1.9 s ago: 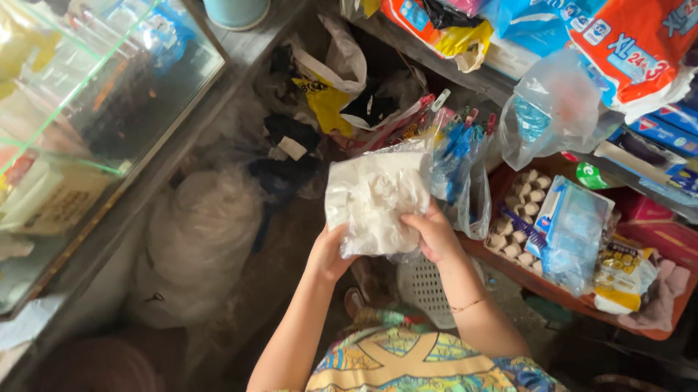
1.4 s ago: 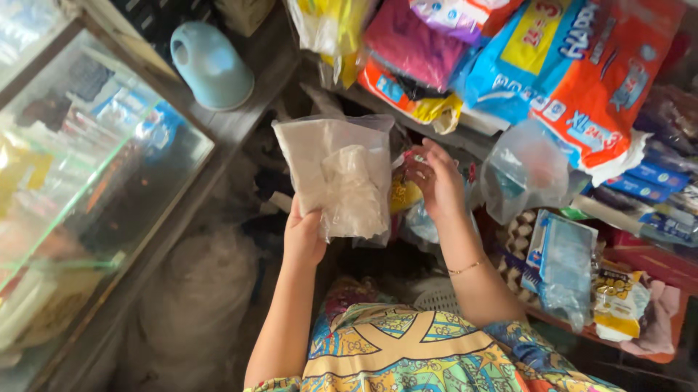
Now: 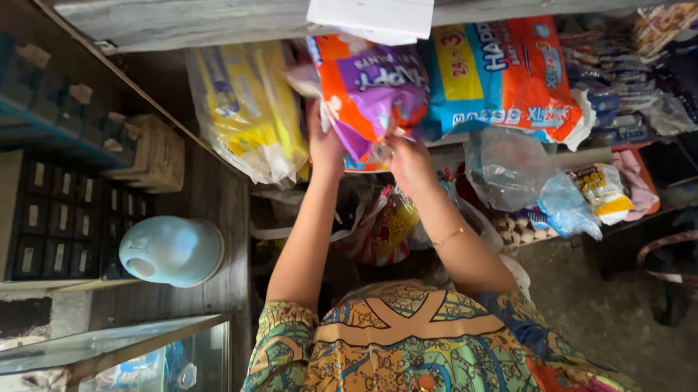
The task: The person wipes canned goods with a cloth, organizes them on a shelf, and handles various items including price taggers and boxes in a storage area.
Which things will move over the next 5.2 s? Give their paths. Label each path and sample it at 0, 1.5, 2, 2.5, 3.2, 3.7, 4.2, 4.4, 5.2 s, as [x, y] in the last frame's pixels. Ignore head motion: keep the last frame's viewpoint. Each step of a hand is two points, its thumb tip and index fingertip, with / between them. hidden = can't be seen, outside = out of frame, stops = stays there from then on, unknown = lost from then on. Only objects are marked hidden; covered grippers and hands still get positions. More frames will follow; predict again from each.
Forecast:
purple and orange diaper pack: [373, 93] [414, 97] stops
blue and orange diaper pack: [502, 76] [496, 74] [536, 84] stops
bundle of blue toothpaste boxes: [600, 107] [600, 107] [611, 111] [635, 124] stops
white lined paper pad: [371, 16] [371, 16] [371, 16] [371, 16] [371, 16] outside outside stops
left hand: [337, 120]/[321, 100] [461, 158]/[467, 127] [513, 183]/[523, 162] [560, 198]/[574, 179] [403, 108]/[407, 92] [340, 35]/outside [319, 27]/outside [463, 65]/[492, 32] [654, 44]/[675, 55]
right hand: [393, 131]/[386, 131] [521, 116]/[549, 89] [607, 144]/[606, 132] [610, 169]/[633, 150] [554, 142]/[574, 123] [461, 115]/[464, 96] [483, 107]/[489, 91] [556, 97]/[570, 80] outside

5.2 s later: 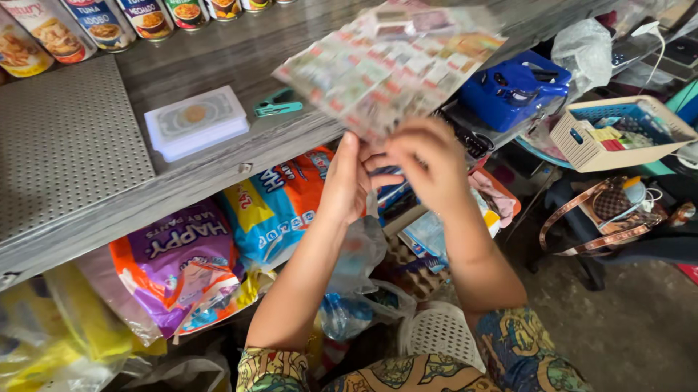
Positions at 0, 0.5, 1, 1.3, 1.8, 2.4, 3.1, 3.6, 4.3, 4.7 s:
printed store flyer: [387, 71] [364, 110] [352, 163] [270, 188] [255, 217] [239, 294] [399, 287] [580, 281] outside outside
clear packet with printed cards: [414, 22] [407, 59] [415, 101] [266, 89] [68, 157] [68, 157] hidden hidden hidden hidden
left hand: [353, 138]/[377, 135] [345, 171]/[348, 146] [335, 200]/[346, 181] [266, 230]/[282, 207] [222, 267]/[229, 246] [241, 299]/[253, 285] [359, 295]/[370, 268] [559, 322]/[565, 301] outside outside
right hand: [395, 149]/[394, 145] [463, 81]/[469, 51] [447, 135]/[463, 128] [311, 151]/[326, 139] [138, 214]/[108, 175] [321, 236]/[311, 213] [419, 247]/[416, 231] [548, 281]/[562, 261] outside outside

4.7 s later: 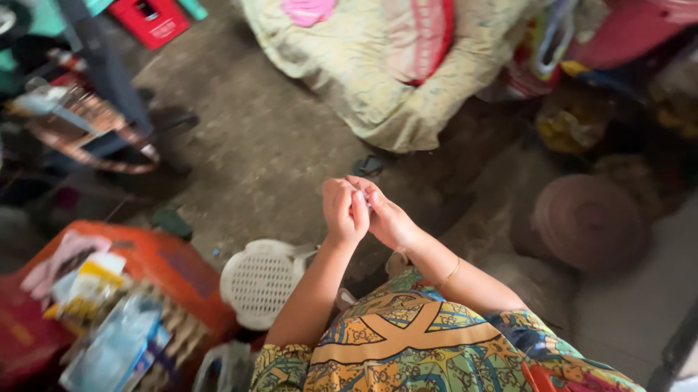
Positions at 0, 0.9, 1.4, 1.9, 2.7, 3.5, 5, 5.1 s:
printed store flyer: [365, 200] [512, 130] [525, 79] [500, 83] hidden hidden hidden hidden
gray tote bag with colorful stripes: [545, 49] [545, 49] [545, 49] outside outside [537, 14] outside outside
left hand: [361, 189]/[358, 192] [463, 154]/[456, 136] [484, 106]/[474, 91] [485, 96]/[476, 91] [491, 90]/[482, 92] [498, 88]/[481, 84] [474, 107]/[485, 84] [480, 105]/[487, 81]
right hand: [376, 189]/[349, 178] [526, 131]/[519, 115] [539, 80]/[524, 71] [511, 78]/[521, 70] [534, 58]/[547, 45] [522, 58]/[531, 48] [528, 113]/[546, 82] [528, 105]/[547, 76]

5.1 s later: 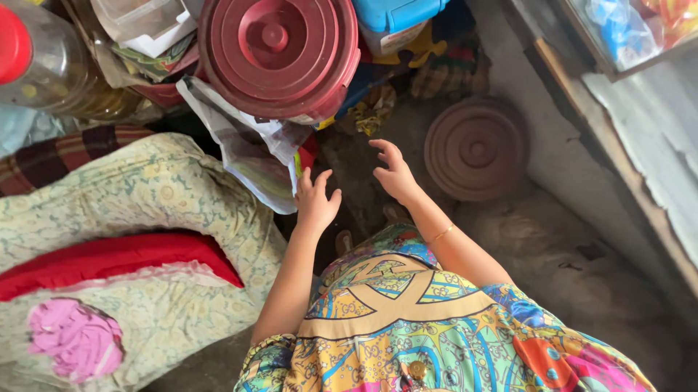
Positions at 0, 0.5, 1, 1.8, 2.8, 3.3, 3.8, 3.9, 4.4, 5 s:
left hand: [339, 195]/[328, 173] [325, 220]/[306, 202] [247, 299]/[218, 299] outside outside outside outside outside outside outside
right hand: [377, 175]/[371, 145] [347, 196]/[340, 175] [264, 255]/[247, 242] outside outside outside outside outside outside outside

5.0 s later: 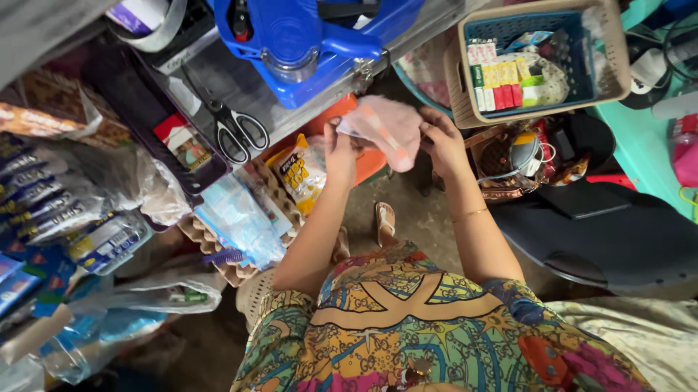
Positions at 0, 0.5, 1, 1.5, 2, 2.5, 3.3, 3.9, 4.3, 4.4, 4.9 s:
pink cloth with checkered patch: [384, 128] [427, 143] [608, 79] outside outside outside outside outside outside outside [572, 18]
left hand: [347, 128]/[348, 121] [404, 158]/[403, 134] outside unknown
right hand: [426, 126]/[427, 110] [436, 135]/[440, 114] [583, 52]/[614, 24] outside outside outside outside outside outside outside [530, 29]/[534, 12]

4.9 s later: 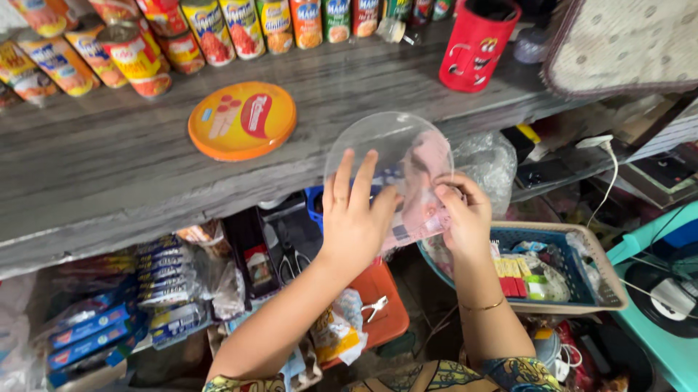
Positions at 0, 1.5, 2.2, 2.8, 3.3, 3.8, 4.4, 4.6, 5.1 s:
pink cloth with checkered patch: [423, 185] [350, 283] [390, 265] [383, 274] [415, 297] [407, 127] [475, 127] [477, 128] [423, 80]
clear round plastic lid: [389, 174] [339, 293] [345, 286] [377, 286] [339, 277] [317, 252] [485, 14] [482, 13] [513, 8]
left hand: [395, 199]/[389, 189] [330, 282]/[332, 271] [313, 288]/[314, 277] [338, 284]/[342, 281] [304, 282]/[307, 279] [276, 269]/[281, 263] outside/[428, 5] outside/[445, 3] [335, 103]/[293, 70]
right hand: [440, 191]/[441, 182] [348, 315]/[339, 297] [391, 278]/[388, 258] [391, 277]/[383, 250] [410, 298]/[402, 284] [445, 134]/[438, 129] [493, 117]/[477, 84] [496, 124]/[479, 95] [412, 102]/[407, 81]

